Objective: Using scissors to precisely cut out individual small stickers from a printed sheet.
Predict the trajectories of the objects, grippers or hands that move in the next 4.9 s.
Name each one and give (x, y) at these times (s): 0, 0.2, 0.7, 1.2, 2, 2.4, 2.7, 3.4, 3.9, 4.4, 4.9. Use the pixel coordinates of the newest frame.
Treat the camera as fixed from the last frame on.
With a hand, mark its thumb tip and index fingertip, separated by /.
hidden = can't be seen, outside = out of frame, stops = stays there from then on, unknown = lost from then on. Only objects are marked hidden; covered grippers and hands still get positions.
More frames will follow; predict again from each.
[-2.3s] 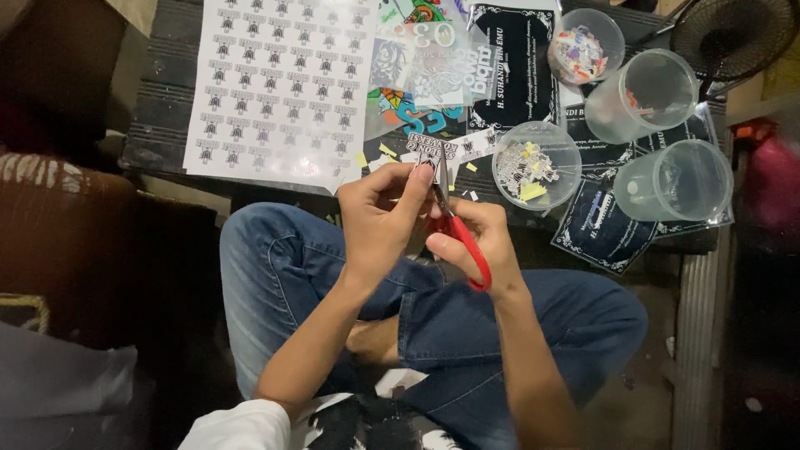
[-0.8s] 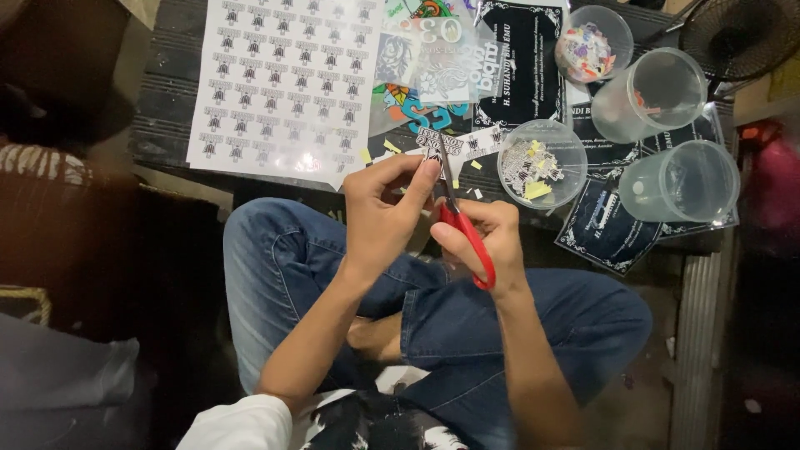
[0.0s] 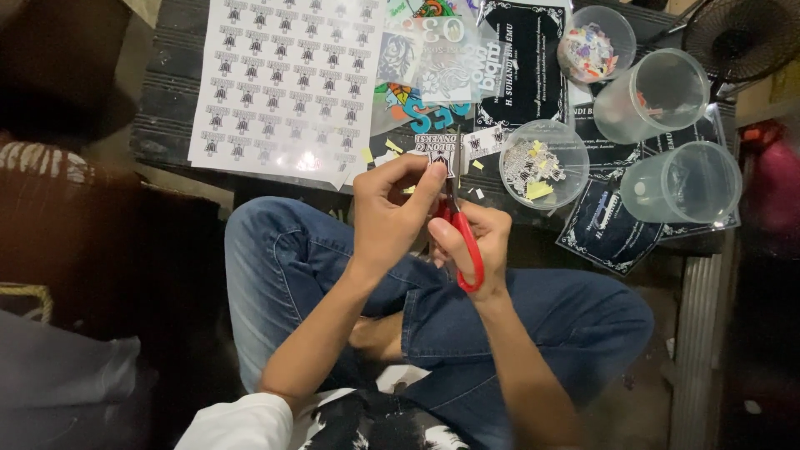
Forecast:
small contour-cut logo sticker: (436, 153) (436, 152) (435, 153) (435, 154) (434, 166) (434, 167) (434, 166) (431, 164) (431, 188) (449, 187) (445, 188)
left hand: (439, 167)/(446, 175) (440, 166)/(446, 176) (438, 169)/(444, 178) (441, 169)/(446, 179) (433, 168)/(439, 178) (435, 168)/(441, 178) (435, 166)/(442, 175) (430, 166)/(435, 173) (426, 172)/(430, 179) (431, 180)/(436, 185) (431, 176)/(435, 188)

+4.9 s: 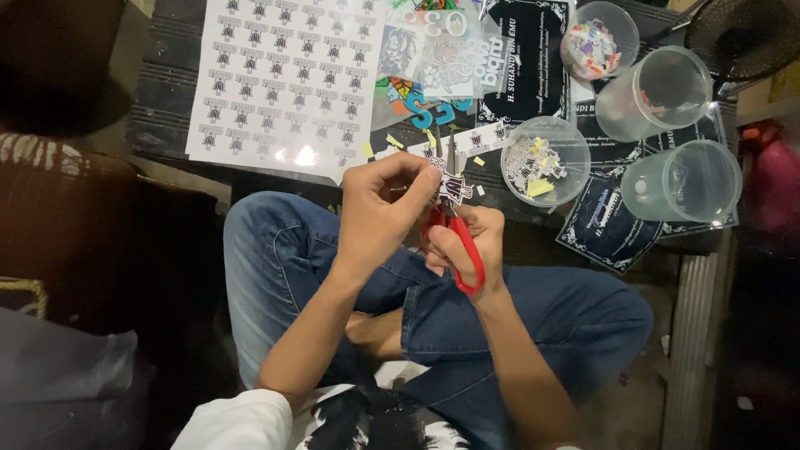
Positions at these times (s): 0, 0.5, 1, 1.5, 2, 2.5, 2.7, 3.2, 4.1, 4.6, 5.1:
small contour-cut logo sticker: (448, 184) (456, 181) (451, 179) (444, 183) (430, 183) (423, 184) (426, 184) (430, 186) (454, 187) (439, 187) (419, 181)
left hand: (434, 171)/(437, 183) (440, 172)/(442, 188) (433, 171)/(438, 176) (425, 167)/(434, 175) (418, 155)/(430, 170) (423, 161)/(426, 174) (425, 161)/(428, 174) (423, 163)/(429, 176) (442, 169)/(448, 175) (429, 166)/(432, 177) (419, 164)/(428, 169)

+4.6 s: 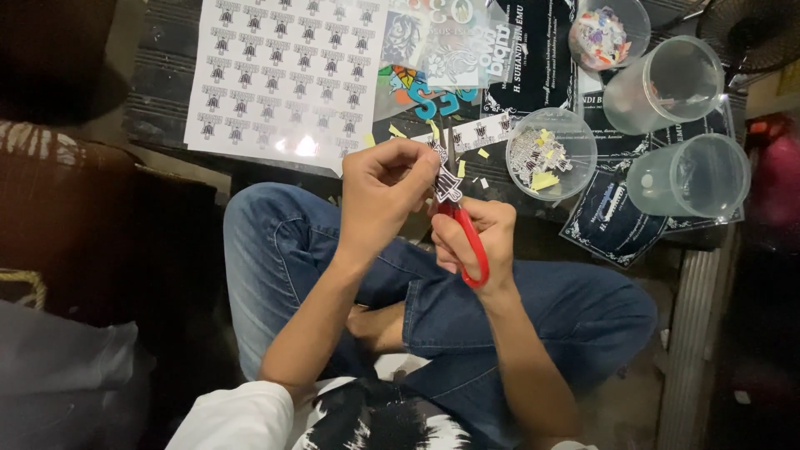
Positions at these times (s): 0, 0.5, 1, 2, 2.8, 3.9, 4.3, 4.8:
small contour-cut logo sticker: (444, 179) (424, 172) (431, 171) (437, 172) (427, 176) stops
right hand: (429, 215)/(451, 249) (428, 216)/(443, 248) (429, 212)/(445, 247) (429, 211)/(444, 248) (434, 222)/(444, 233) (438, 218)/(450, 242) (438, 219)/(450, 245) (439, 214)/(455, 249)

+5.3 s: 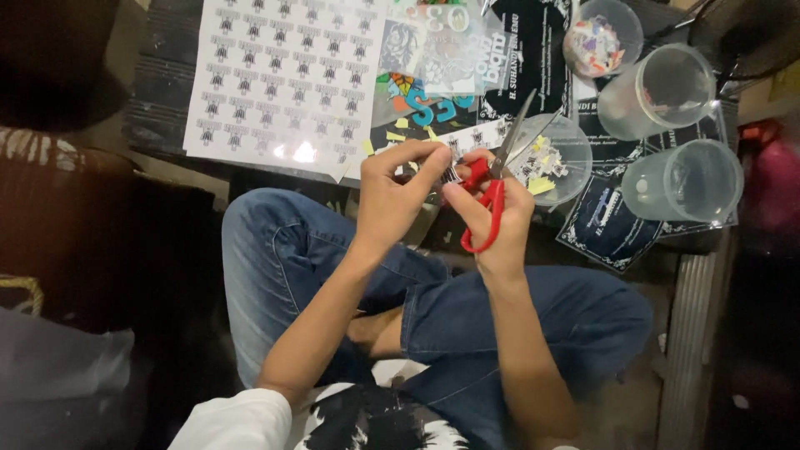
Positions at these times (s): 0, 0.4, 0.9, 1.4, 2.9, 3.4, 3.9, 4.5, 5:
red-handled scissors: (492, 179) (558, 162) (553, 180) (545, 155) (531, 158) (472, 208) (464, 204) (469, 202) (460, 194)
small contour-cut logo sticker: (451, 171) (521, 179) hidden hidden hidden hidden hidden hidden hidden
white strip of logo stickers: (465, 141) (465, 141) (441, 152) (448, 138) (514, 123) (482, 105) (493, 134) (498, 133) (475, 130)
left hand: (446, 151)/(449, 151) (388, 146)/(389, 151) (399, 161)/(392, 157) (402, 153)/(397, 153) (457, 154)/(452, 154) (438, 142)/(426, 155) (442, 149)/(437, 154) (447, 146)/(446, 156) (436, 142)/(436, 153)
right hand: (450, 181)/(463, 161) (529, 157)/(544, 153) (540, 170)/(549, 171) (529, 148)/(545, 145) (491, 147)/(507, 147) (443, 234)/(450, 196) (434, 225)/(441, 211) (441, 220)/(449, 224) (440, 205)/(446, 208)

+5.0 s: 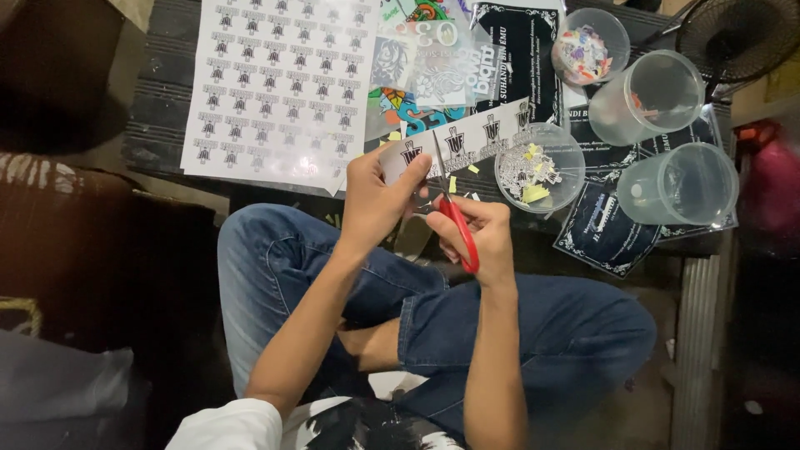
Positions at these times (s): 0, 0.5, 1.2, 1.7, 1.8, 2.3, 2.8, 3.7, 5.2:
red-handled scissors: (449, 206) (429, 190) (451, 184) (471, 179) (474, 178) (482, 172) (484, 175) (479, 161) (447, 206)
white strip of logo stickers: (460, 144) (451, 145) (420, 157) (426, 155) (425, 156) (444, 211) (422, 155) (420, 145) (428, 157)
square logo sticker piece: hidden (399, 142) (388, 149) (382, 149) (380, 149) (373, 149) stops
left hand: (423, 157)/(424, 167) (412, 157)/(407, 170) (394, 154)/(382, 150) (403, 173)/(389, 156) (397, 170)/(393, 162) (441, 214)/(433, 173) (425, 164)/(426, 150) (412, 140)/(410, 133) (449, 153)/(435, 186)
right hand: (429, 217)/(436, 220) (408, 189)/(418, 208) (433, 172)/(433, 190) (455, 164)/(453, 181) (458, 163)/(459, 175) (470, 164)/(492, 159) (463, 162)/(478, 166) (457, 155)/(464, 147) (418, 212)/(429, 225)

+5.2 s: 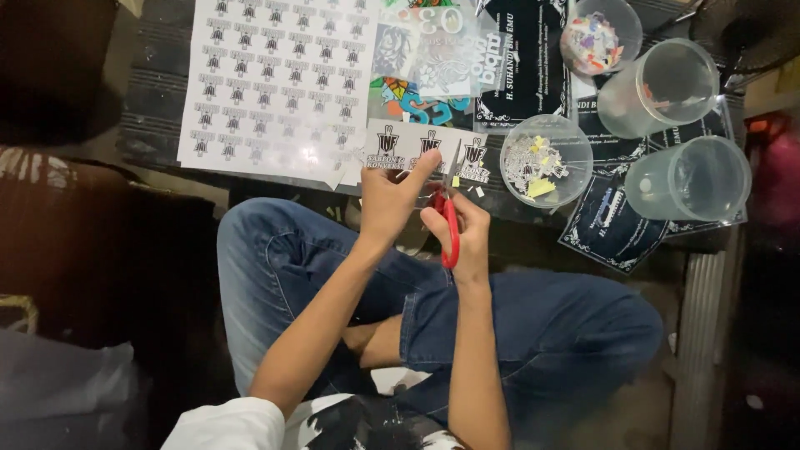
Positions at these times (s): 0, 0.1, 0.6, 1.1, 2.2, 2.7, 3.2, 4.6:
red-handled scissors: (446, 204) (447, 204) (447, 205) (444, 202) (484, 173) (441, 208) (445, 206) (518, 184)
white strip of logo stickers: (426, 153) (427, 152) (427, 150) (411, 150) (427, 145) (444, 151) (429, 150) (433, 163)
yellow-backed square sticker piece: hidden hidden hidden (466, 153) (463, 115) stops
yellow-backed square sticker piece: hidden hidden hidden hidden hidden hidden (472, 154) (398, 147)
left hand: (448, 149)/(434, 183) (444, 152)/(427, 191) (443, 151)/(423, 195) (439, 158)/(424, 156) (416, 145)/(416, 169) (435, 149)/(424, 182) (444, 150)/(438, 176) (436, 167)/(430, 189)
right hand: (416, 210)/(427, 223) (414, 210)/(427, 225) (422, 201)/(430, 230) (423, 192)/(428, 219) (456, 163)/(467, 157) (409, 211)/(415, 216) (416, 200)/(424, 222) (466, 181)/(490, 159)

